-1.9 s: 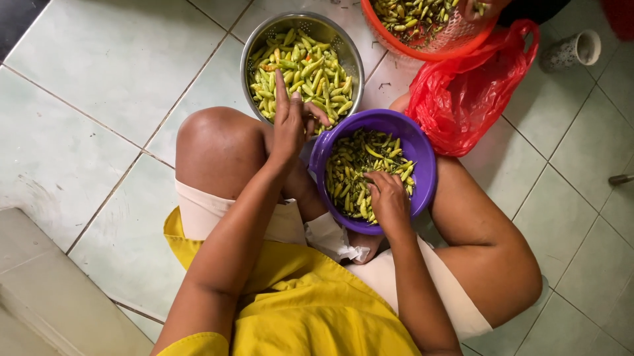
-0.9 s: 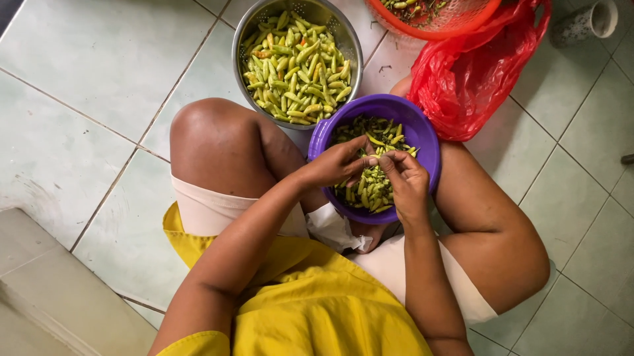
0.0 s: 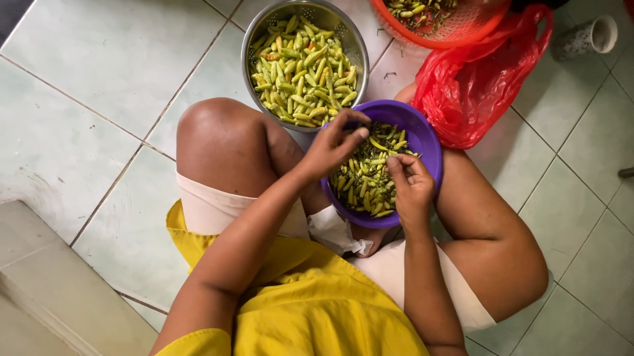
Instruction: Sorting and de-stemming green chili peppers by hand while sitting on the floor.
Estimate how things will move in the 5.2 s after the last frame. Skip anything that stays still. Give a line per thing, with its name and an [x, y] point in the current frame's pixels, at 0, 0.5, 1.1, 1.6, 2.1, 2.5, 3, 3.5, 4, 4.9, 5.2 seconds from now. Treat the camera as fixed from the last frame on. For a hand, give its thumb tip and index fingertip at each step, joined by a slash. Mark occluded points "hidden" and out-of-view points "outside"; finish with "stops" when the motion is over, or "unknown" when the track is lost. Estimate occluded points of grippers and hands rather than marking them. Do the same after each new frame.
green chili pepper: hidden hidden hidden [376, 182] [382, 170] hidden hidden hidden hidden hidden hidden
left hand: [365, 136]/[367, 121] [386, 162]/[381, 157] [377, 153]/[373, 149] [311, 92]/[304, 69] [381, 165]/[383, 159] [377, 167]/[371, 162] [371, 167]/[368, 165] [318, 97]/[325, 88] [371, 158]/[374, 117] [382, 170]/[376, 170] [381, 170]/[378, 172]
right hand: [390, 159]/[389, 158] [394, 159]/[396, 157] [396, 167]/[410, 153] [372, 195]/[380, 188] [385, 178]/[389, 171] [384, 178]/[387, 172] [384, 180]/[387, 178] [361, 200]/[368, 184] [391, 173]/[394, 153] [378, 177]/[378, 183] [381, 180]/[382, 186]

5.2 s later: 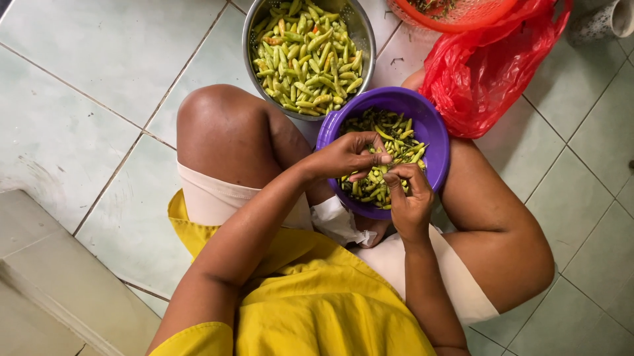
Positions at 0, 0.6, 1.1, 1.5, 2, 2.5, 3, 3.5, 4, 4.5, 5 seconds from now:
green chili pepper: hidden hidden hidden [392, 167] [413, 165] [410, 165] [406, 167] [402, 165] hidden hidden hidden
left hand: [386, 161]/[383, 162] [373, 131]/[371, 133] [347, 93]/[342, 85] [335, 89]/[331, 80] [352, 104]/[351, 75] [389, 164]/[388, 151] [383, 160]/[378, 149] [378, 154]/[375, 148] [376, 165]/[375, 156] [375, 173]/[386, 166] [380, 181]/[389, 169]
right hand: [386, 172]/[386, 178] [395, 167]/[399, 151] [364, 176]/[366, 163] [382, 169]/[389, 158] [401, 164]/[402, 155] [398, 158]/[400, 150] [392, 162]/[393, 154] [390, 170]/[414, 142] [397, 173]/[389, 155] [380, 174]/[385, 173] [400, 167]/[396, 161]

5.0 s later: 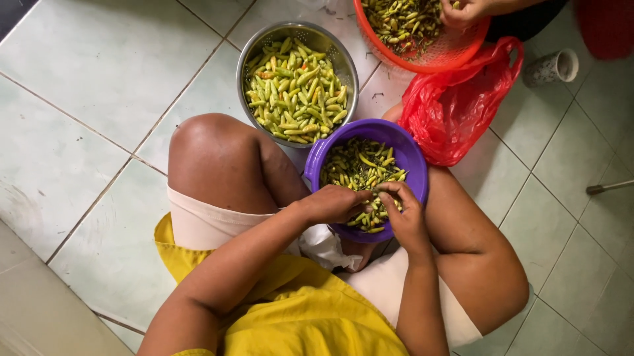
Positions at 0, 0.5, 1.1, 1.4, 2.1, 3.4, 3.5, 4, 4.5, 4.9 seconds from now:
green chili pepper: hidden hidden hidden hidden [373, 189] [375, 175] [374, 176] hidden hidden hidden
left hand: [363, 206]/[371, 195] [369, 214]/[365, 197] [353, 152]/[358, 119] [335, 145]/[345, 108] [345, 158]/[363, 145] [365, 174]/[368, 170] [365, 175]/[367, 170] [357, 165]/[353, 161] [354, 159]/[355, 159] [356, 168]/[357, 169]
right hand: [381, 193]/[377, 188] [369, 190]/[364, 175] [428, 109]/[401, 93] [365, 164]/[363, 147] [367, 200]/[372, 184] [383, 176]/[389, 172] [382, 175]/[385, 168] [382, 174]/[379, 162] [346, 197]/[352, 186] [371, 194]/[370, 187]

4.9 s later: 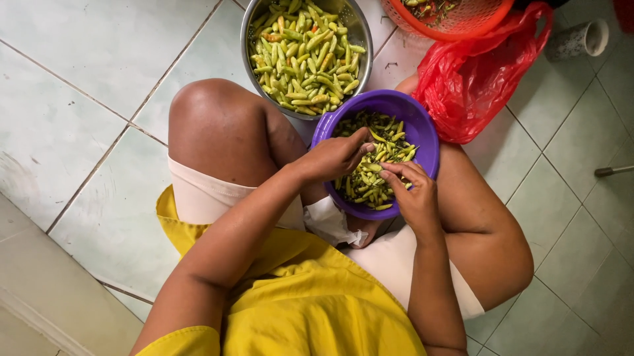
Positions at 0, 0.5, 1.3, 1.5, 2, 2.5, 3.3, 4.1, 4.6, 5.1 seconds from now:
green chili pepper: hidden [376, 150] [380, 168] hidden hidden hidden hidden hidden hidden hidden
left hand: [367, 145]/[367, 146] [372, 134]/[377, 143] [375, 155]/[381, 160] [370, 148]/[379, 151] [341, 104]/[333, 58] [335, 110]/[325, 55] [354, 137]/[372, 113] [361, 162]/[369, 151] [362, 161]/[376, 150] [363, 161]/[374, 148]
right hand: [381, 173]/[380, 166] [383, 151]/[382, 158] [401, 169]/[394, 167] [401, 160]/[398, 138] [372, 93]/[348, 85] [354, 155]/[352, 142] [388, 169]/[390, 156] [376, 165]/[379, 162] [397, 158]/[386, 158] [395, 154]/[398, 138]

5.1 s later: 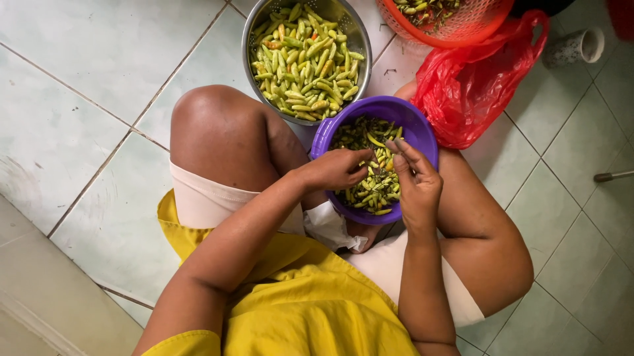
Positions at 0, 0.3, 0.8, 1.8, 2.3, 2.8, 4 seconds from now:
left hand: [362, 165]/[373, 152] [363, 166]/[372, 158] [361, 168]/[369, 155] [351, 142]/[357, 130] [319, 94]/[325, 56] [327, 95]/[320, 44] [360, 162]/[365, 162]
right hand: [393, 157]/[396, 141] [378, 159]/[384, 153] [367, 166]/[369, 166] [352, 174]/[359, 156] [376, 166]/[383, 158] [388, 162]/[391, 158] [383, 158]/[381, 145]

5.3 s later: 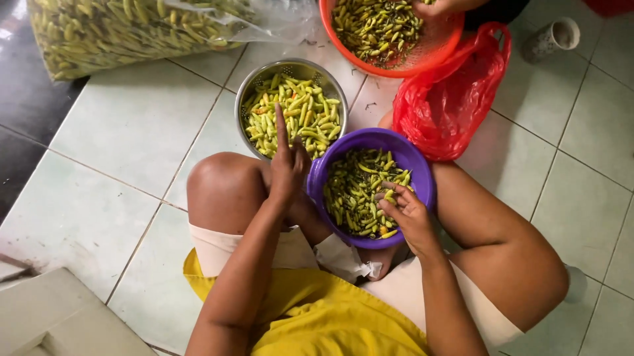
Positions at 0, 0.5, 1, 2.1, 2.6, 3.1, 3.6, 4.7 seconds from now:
left hand: [297, 143]/[276, 109] [311, 142]/[295, 106] [354, 182]/[368, 159] [350, 187]/[363, 162] [348, 189]/[357, 153] [350, 190]/[363, 166] [352, 195]/[354, 190] [341, 186]/[350, 164]
right hand: [381, 202]/[385, 183] [384, 186]/[381, 179] [373, 179]/[373, 172] [363, 180]/[360, 180] [373, 185]/[369, 176] [359, 191]/[360, 186] [364, 192]/[369, 188] [345, 184]/[348, 174]

